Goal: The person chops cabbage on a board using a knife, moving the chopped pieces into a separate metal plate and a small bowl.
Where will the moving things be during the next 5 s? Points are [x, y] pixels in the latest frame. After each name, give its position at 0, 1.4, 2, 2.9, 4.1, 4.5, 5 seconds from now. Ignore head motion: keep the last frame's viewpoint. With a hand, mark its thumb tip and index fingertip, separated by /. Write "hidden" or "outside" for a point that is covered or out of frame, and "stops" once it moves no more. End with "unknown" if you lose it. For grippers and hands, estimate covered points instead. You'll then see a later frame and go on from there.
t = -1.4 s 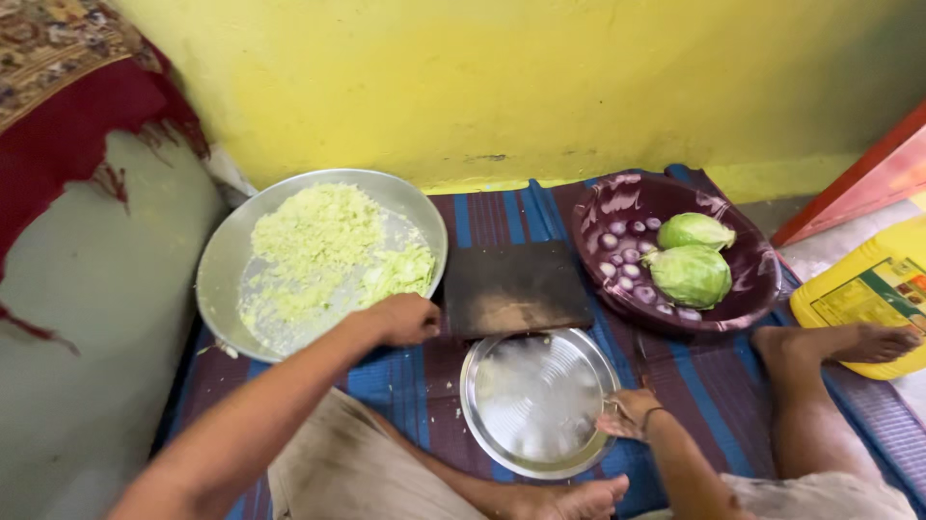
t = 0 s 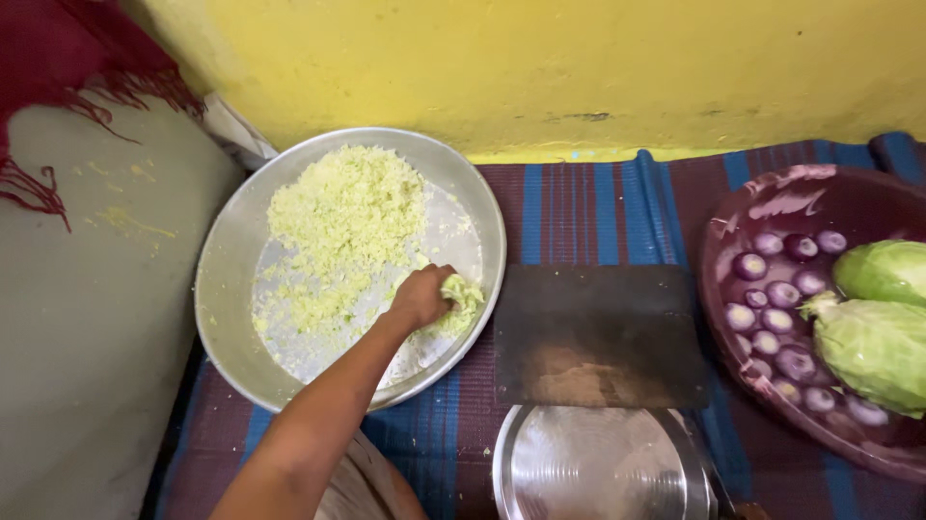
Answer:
kitchen knife with brown handle: [713, 477] [670, 438] [668, 423] [657, 407] [612, 383] [606, 388] [608, 378]
handful of cabbage pieces: [457, 296] [600, 348] [594, 336] [613, 354] [605, 364] [607, 370] [613, 365]
left hand: [453, 306]/[456, 278] [637, 392]/[617, 328] [603, 369]/[612, 322] [594, 370]/[620, 343] [592, 365]/[609, 356] [593, 371]/[610, 353] [599, 364]/[610, 349]
right hand: [708, 497]/[727, 492] [656, 476]/[662, 478] [656, 468]/[660, 453] [649, 449]/[647, 439] [612, 428]/[616, 412] [609, 437]/[615, 422] [609, 427]/[617, 408]

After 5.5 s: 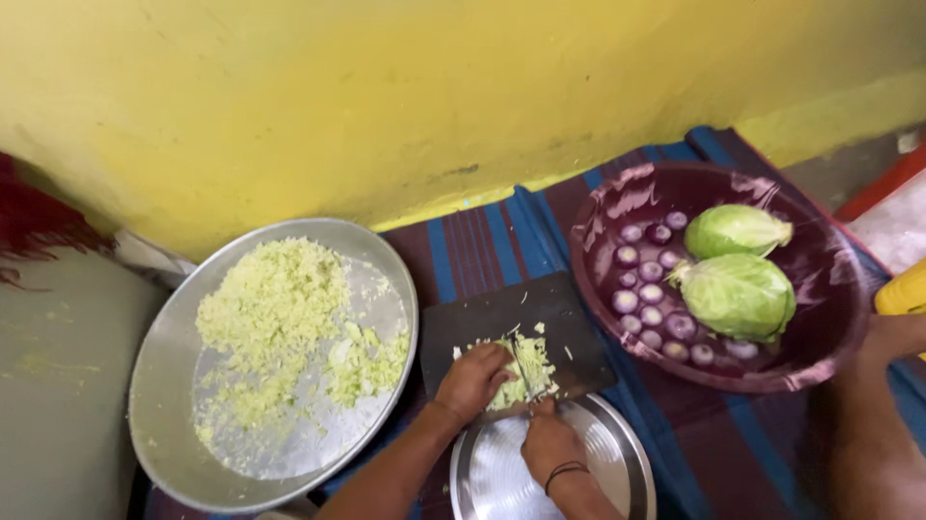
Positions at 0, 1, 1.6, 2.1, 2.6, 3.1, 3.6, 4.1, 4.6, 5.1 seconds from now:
kitchen knife with brown handle: [527, 387] [526, 399] [524, 400] [527, 395] [520, 405] [517, 402] [515, 406] [542, 399] [543, 397] [519, 412]
left hand: [512, 375]/[511, 359] [503, 380]/[511, 366] [501, 382]/[505, 370] [502, 374]/[503, 361] [495, 380]/[502, 373] [492, 375]/[496, 371] [493, 376]/[497, 375] [490, 372]/[508, 324] [485, 409]/[492, 373] [487, 399]/[497, 389]
right hand: [537, 426]/[548, 411] [539, 433]/[543, 421] [537, 427]/[543, 417] [531, 444]/[535, 427] [526, 439]/[532, 425] [532, 448]/[539, 431] [525, 431]/[526, 422] [536, 439]/[544, 436] [545, 444]/[559, 437] [526, 440]/[536, 429]

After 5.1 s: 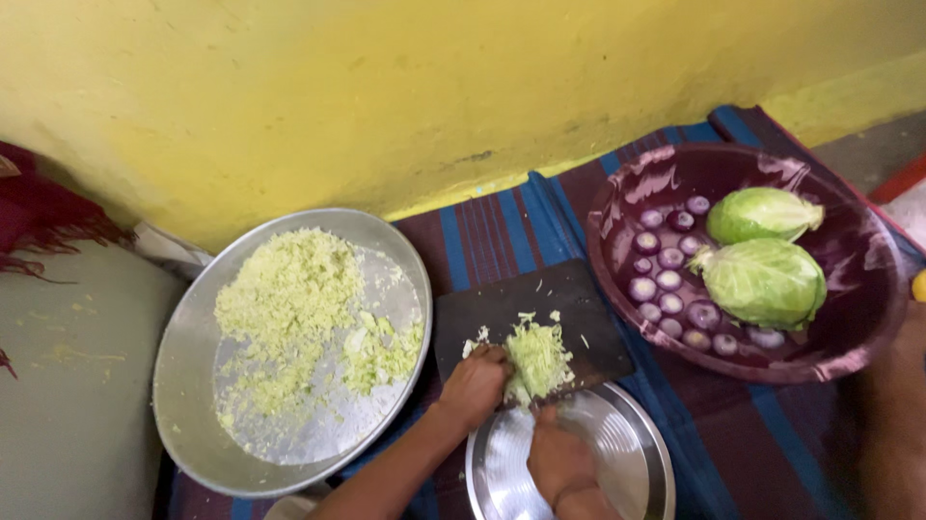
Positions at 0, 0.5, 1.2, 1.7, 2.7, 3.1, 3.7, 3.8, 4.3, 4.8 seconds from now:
kitchen knife with brown handle: [531, 397] [528, 404] [518, 402] [520, 407] [510, 400] [508, 413] [501, 415] [506, 413] [581, 391] [593, 393]
left hand: [498, 385]/[508, 375] [493, 383]/[505, 375] [491, 384]/[500, 378] [484, 384]/[498, 381] [472, 393]/[486, 382] [471, 389]/[488, 381] [472, 388]/[482, 382] [472, 382]/[479, 380] [473, 368]/[494, 350] [507, 357]/[516, 337]
right hand: [539, 426]/[548, 415] [543, 446]/[542, 427] [529, 448]/[529, 430] [526, 444]/[532, 432] [519, 436]/[528, 423] [523, 449]/[529, 426] [513, 454]/[517, 440] [519, 460]/[527, 445] [583, 439]/[596, 431] [590, 433]/[603, 431]

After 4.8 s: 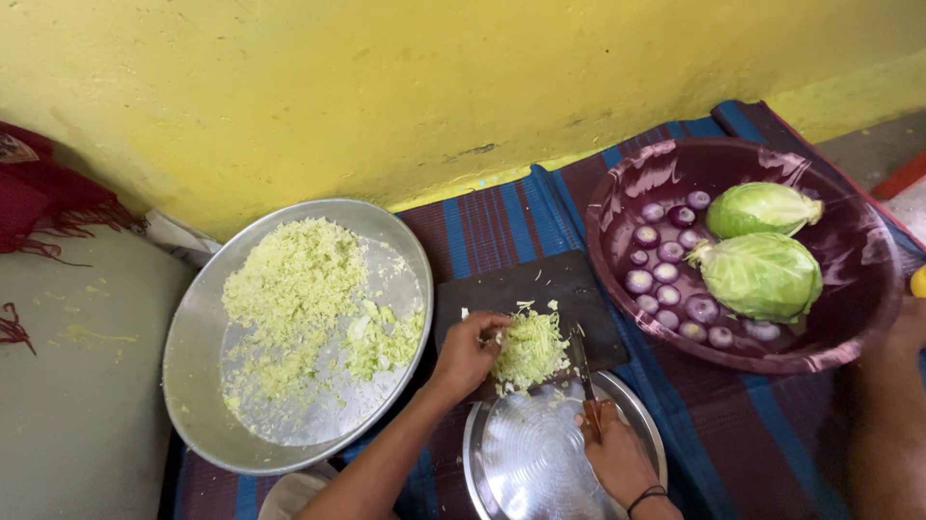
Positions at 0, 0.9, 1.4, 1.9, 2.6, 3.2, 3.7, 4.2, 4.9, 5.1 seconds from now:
kitchen knife with brown handle: [586, 380] [582, 382] [581, 386] [578, 388] [583, 386] [587, 395] [578, 394] [515, 397] [552, 376] [561, 370]
handful of cabbage pieces: [528, 350] [515, 357] [515, 357] [515, 357] [515, 357] [515, 357] [515, 357] [524, 356] [550, 342] [550, 339]
handful of cabbage pieces: [382, 338] [382, 338] [378, 343] [374, 343] [377, 332] [384, 341] [384, 359] [383, 360] [370, 355] [367, 331]
left hand: [500, 343]/[510, 324] [427, 324]/[429, 317] [371, 349]/[359, 332] [377, 371]/[345, 354] [376, 333]/[361, 320] [408, 334]/[405, 315] [409, 353]/[404, 339] [403, 360]/[399, 342] [374, 348]/[375, 342] [371, 325]/[374, 314]
right hand: [582, 419]/[595, 418] [582, 426]/[591, 415] [577, 417]/[587, 411] [579, 414]/[588, 413] [582, 410]/[591, 414] [594, 412]/[598, 420] [581, 423]/[592, 417] [523, 444]/[526, 426] [557, 423]/[567, 412] [561, 421]/[570, 411]

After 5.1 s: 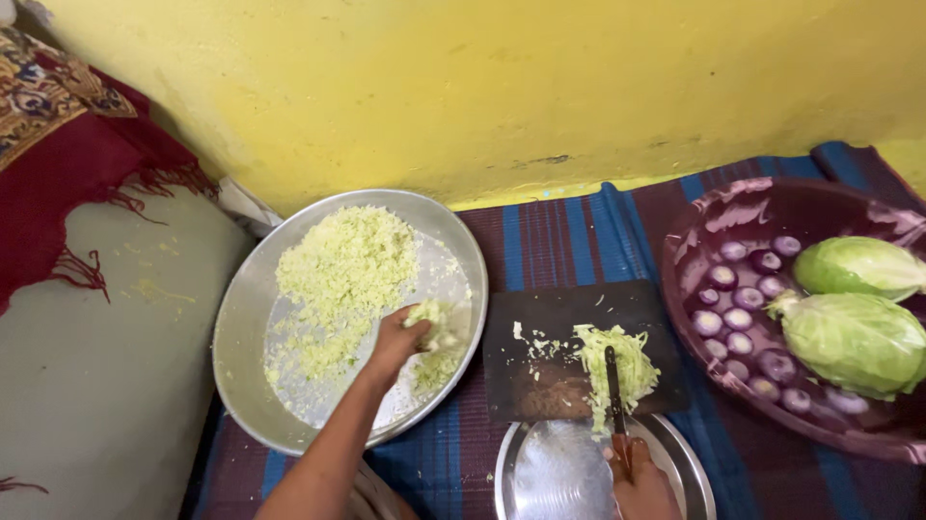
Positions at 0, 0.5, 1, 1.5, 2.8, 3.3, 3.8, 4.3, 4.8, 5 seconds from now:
kitchen knife with brown handle: [615, 402] [610, 404] [605, 400] [589, 407] [573, 399] [582, 391] [567, 404] [563, 396] [562, 395] [558, 402]
handful of cabbage pieces: [431, 329] [552, 361] [564, 371] [565, 387] [557, 390] [562, 381] [555, 393] [554, 387] [553, 381] [550, 390]
left hand: [428, 322]/[431, 311] [562, 392]/[569, 350] [549, 369]/[571, 350] [563, 379]/[577, 370] [548, 377]/[557, 373] [555, 370]/[560, 365] [553, 374]/[552, 370] [543, 372]/[555, 368] [543, 373]/[551, 371] [542, 372]/[547, 369]
right hand: [609, 455]/[619, 445] [606, 454]/[617, 445] [605, 450]/[616, 443] [588, 441]/[597, 435] [580, 430]/[590, 427] [575, 443]/[582, 429] [574, 441]/[580, 430] [570, 433]/[577, 424] [565, 428]/[569, 419] [565, 438]/[564, 426]

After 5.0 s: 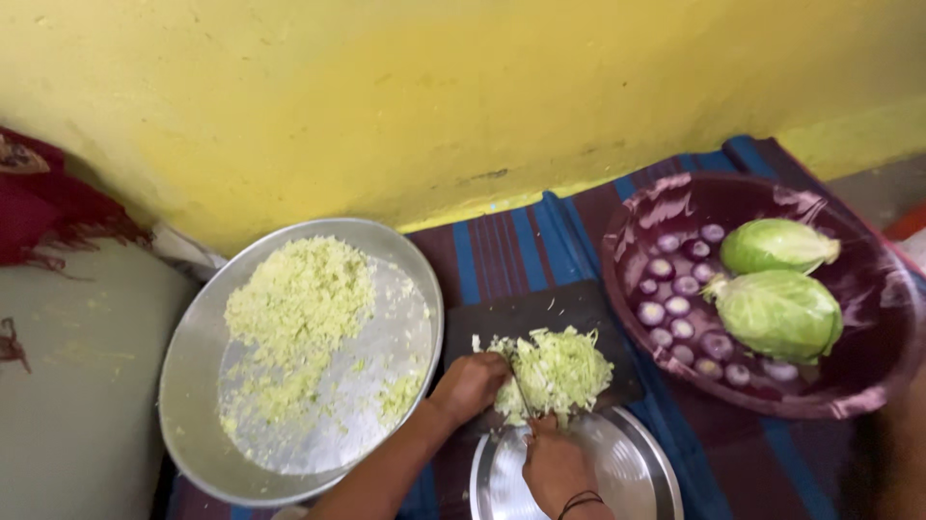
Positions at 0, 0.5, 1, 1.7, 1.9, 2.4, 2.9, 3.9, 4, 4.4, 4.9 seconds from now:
kitchen knife with brown handle: [524, 402] [523, 395] [523, 393] [517, 401] [515, 395] [517, 413] [514, 404] [548, 358] [552, 349] [540, 347] [525, 391]
handful of cabbage pieces: [512, 390] [514, 383] [514, 378] [515, 378] [515, 376] [517, 375] [512, 374] [521, 370] [521, 367] [517, 366] [521, 374]
right hand: [533, 436]/[532, 424] [532, 427]/[537, 417] [531, 424]/[541, 417] [526, 431]/[534, 424] [525, 418]/[535, 422] [525, 449]/[540, 442] [525, 434]/[532, 421] [548, 396]/[566, 387] [550, 382]/[567, 375] [545, 375]/[560, 373] [532, 413]/[542, 414]

